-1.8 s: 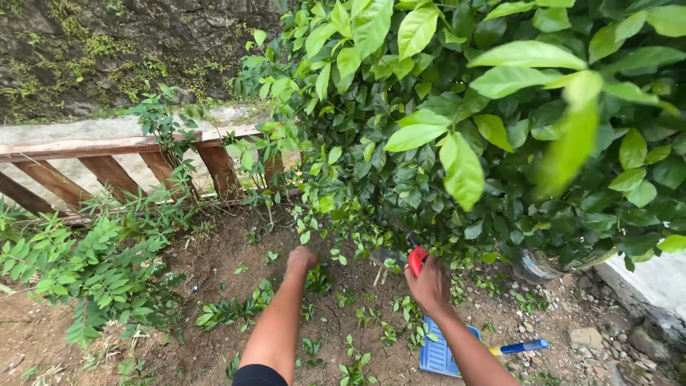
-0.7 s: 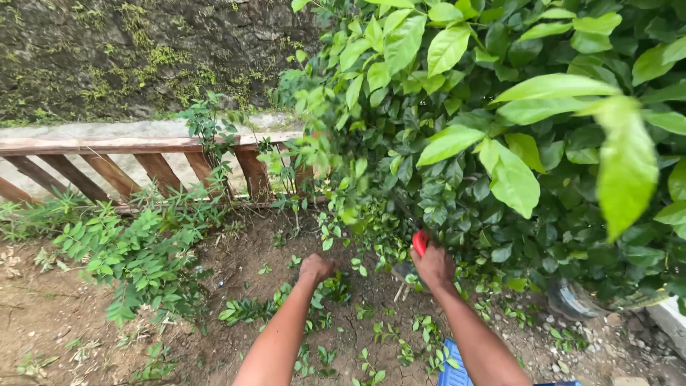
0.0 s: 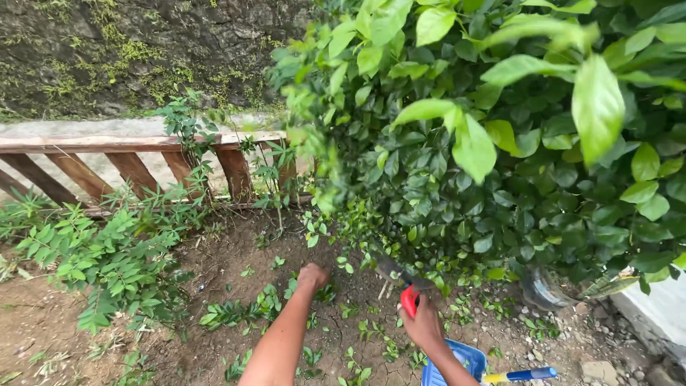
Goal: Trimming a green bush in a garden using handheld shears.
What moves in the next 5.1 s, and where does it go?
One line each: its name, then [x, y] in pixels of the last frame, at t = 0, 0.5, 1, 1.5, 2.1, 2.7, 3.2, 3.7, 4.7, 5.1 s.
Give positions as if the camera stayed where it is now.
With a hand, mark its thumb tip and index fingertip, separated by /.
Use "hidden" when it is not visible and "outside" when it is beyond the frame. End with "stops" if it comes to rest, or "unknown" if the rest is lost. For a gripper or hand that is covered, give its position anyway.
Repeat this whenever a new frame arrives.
red-handled garden shears: [407, 286] [419, 235] [421, 246] [412, 223] [404, 216] [410, 219] [411, 231] [388, 261] [367, 276] [370, 290]
left hand: [325, 271]/[314, 278] [326, 282]/[316, 287] [317, 285]/[306, 291] [317, 299]/[311, 304] [302, 301]/[292, 310] [306, 300]/[301, 310] [312, 299]/[302, 307] [342, 261]/[344, 262] [353, 236]/[357, 238] [356, 246]/[352, 263]
right hand: [404, 308]/[419, 298] [412, 255]/[431, 249] [416, 266]/[432, 263] [407, 238]/[426, 232] [403, 229]/[419, 232] [406, 233]/[426, 230] [412, 249]/[423, 253] [394, 276]/[389, 286] [383, 303]/[371, 291] [394, 315]/[375, 307]

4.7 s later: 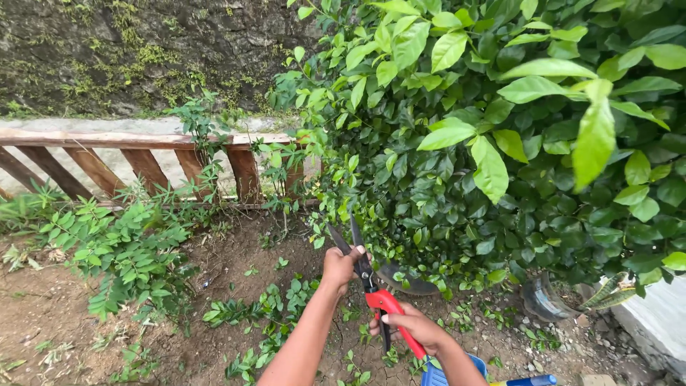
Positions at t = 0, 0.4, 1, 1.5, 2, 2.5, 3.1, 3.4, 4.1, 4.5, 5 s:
red-handled garden shears: [372, 289] [374, 304] [382, 315] [380, 319] [379, 321] [383, 322] [389, 325] [426, 286] [440, 277] [427, 250] [417, 244]
left hand: [360, 248]/[363, 251] [362, 259]/[357, 276] [372, 274]/[383, 262] [366, 287]/[371, 288] [368, 289]/[372, 291] [375, 289]/[380, 293] [376, 289]/[390, 280] [366, 261]/[364, 254] [397, 221]/[383, 221] [390, 214]/[382, 220] [373, 220]/[369, 223]
right hand: [387, 319]/[374, 306] [397, 332]/[377, 322] [411, 344]/[372, 315] [408, 351]/[378, 340] [409, 351]/[375, 340] [414, 353]/[379, 342] [412, 363]/[374, 330] [432, 322]/[435, 297] [434, 298]/[453, 285] [420, 270]/[438, 260] [408, 263]/[424, 262]

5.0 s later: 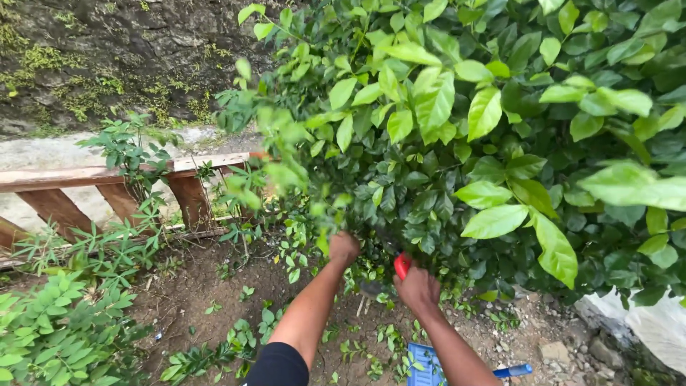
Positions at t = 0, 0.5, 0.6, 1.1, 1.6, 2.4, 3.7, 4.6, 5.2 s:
red-handled garden shears: [400, 257] [408, 270] [407, 265] [402, 266] [391, 258] [402, 265] [401, 280] [364, 212] [379, 263]
left hand: [348, 237]/[343, 241] [346, 235]/[313, 227] [356, 232]/[328, 230] [341, 231]/[335, 240] [347, 239]/[341, 248] [310, 279]/[283, 260] [320, 234]/[295, 244] [332, 204]/[339, 209] [300, 258]/[289, 264]
right hand: [396, 279]/[409, 274] [402, 289]/[422, 281] [402, 284]/[419, 278] [398, 285]/[413, 277] [386, 275]/[403, 264] [398, 284]/[415, 273] [398, 297]/[402, 299] [357, 231]/[367, 233] [376, 280]/[384, 281]

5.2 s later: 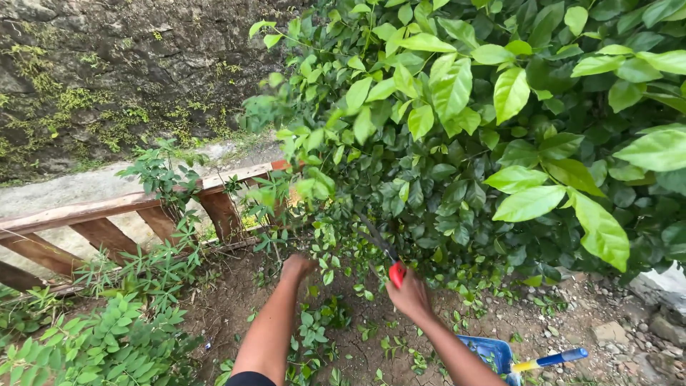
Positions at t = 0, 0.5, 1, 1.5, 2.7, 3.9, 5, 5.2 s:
red-handled garden shears: [393, 263] [401, 251] [408, 227] [404, 220] [384, 216] [383, 203] [388, 220] [397, 208]
left hand: [314, 265]/[304, 272] [351, 211]/[347, 221] [367, 155]/[366, 160] [365, 176]/[374, 179] [294, 184]/[296, 184] [334, 173]/[322, 180] [317, 179]/[305, 186] [329, 114]/[320, 126]
right hand: [392, 281]/[401, 280] [400, 275]/[408, 273] [395, 251]/[410, 251] [394, 246]/[404, 254] [379, 238]/[395, 235] [374, 220]/[390, 222] [385, 236]/[394, 242] [394, 225]/[401, 235]

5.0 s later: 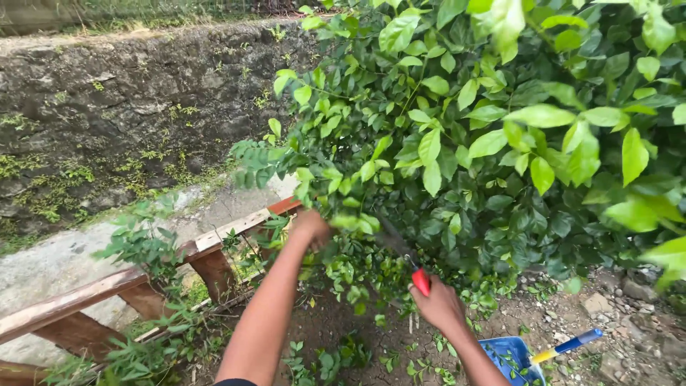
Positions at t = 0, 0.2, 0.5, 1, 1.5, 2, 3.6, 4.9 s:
red-handled garden shears: [415, 267] [426, 256] [413, 237] [400, 226] [408, 262] [400, 264] [408, 344] [388, 251]
left hand: [332, 233]/[321, 243] [347, 168]/[337, 181] [364, 206]/[357, 206] [351, 212]/[350, 213] [279, 212]/[272, 232] [327, 212]/[315, 231] [306, 337]/[273, 331] [352, 210]/[337, 190]
right hand: [416, 287]/[425, 290] [427, 275]/[435, 285] [408, 257]/[421, 256] [397, 248]/[407, 247] [409, 282]/[419, 288] [400, 281]/[411, 286] [401, 373]/[401, 373] [383, 281]/[394, 270]

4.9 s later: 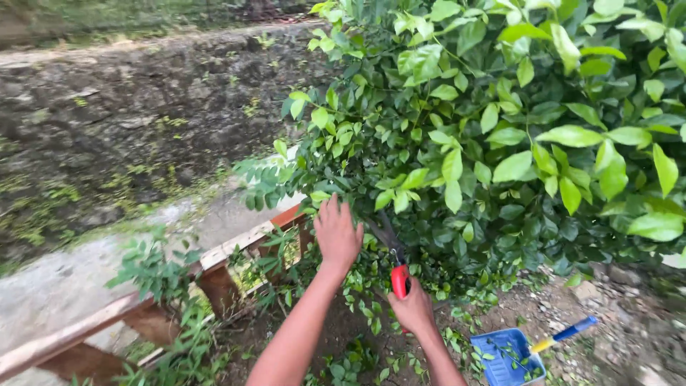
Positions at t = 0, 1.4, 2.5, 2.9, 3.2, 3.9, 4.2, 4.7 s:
red-handled garden shears: [397, 265] [377, 268] [362, 247] [378, 285] [376, 274] [366, 251] [360, 263] [337, 260]
left hand: [359, 225]/[343, 204] [320, 235]/[311, 228] [330, 217]/[325, 221] [296, 243]/[287, 235] [351, 222]/[337, 227] [337, 226]/[340, 228] [322, 245]/[313, 248] [285, 241]/[277, 240]
right hand: [394, 297]/[403, 285] [373, 293]/[380, 294] [360, 270]/[362, 282] [372, 306]/[379, 307] [368, 297]/[379, 298] [361, 273]/[368, 277] [353, 285]/[365, 283] [328, 282]/[345, 280]

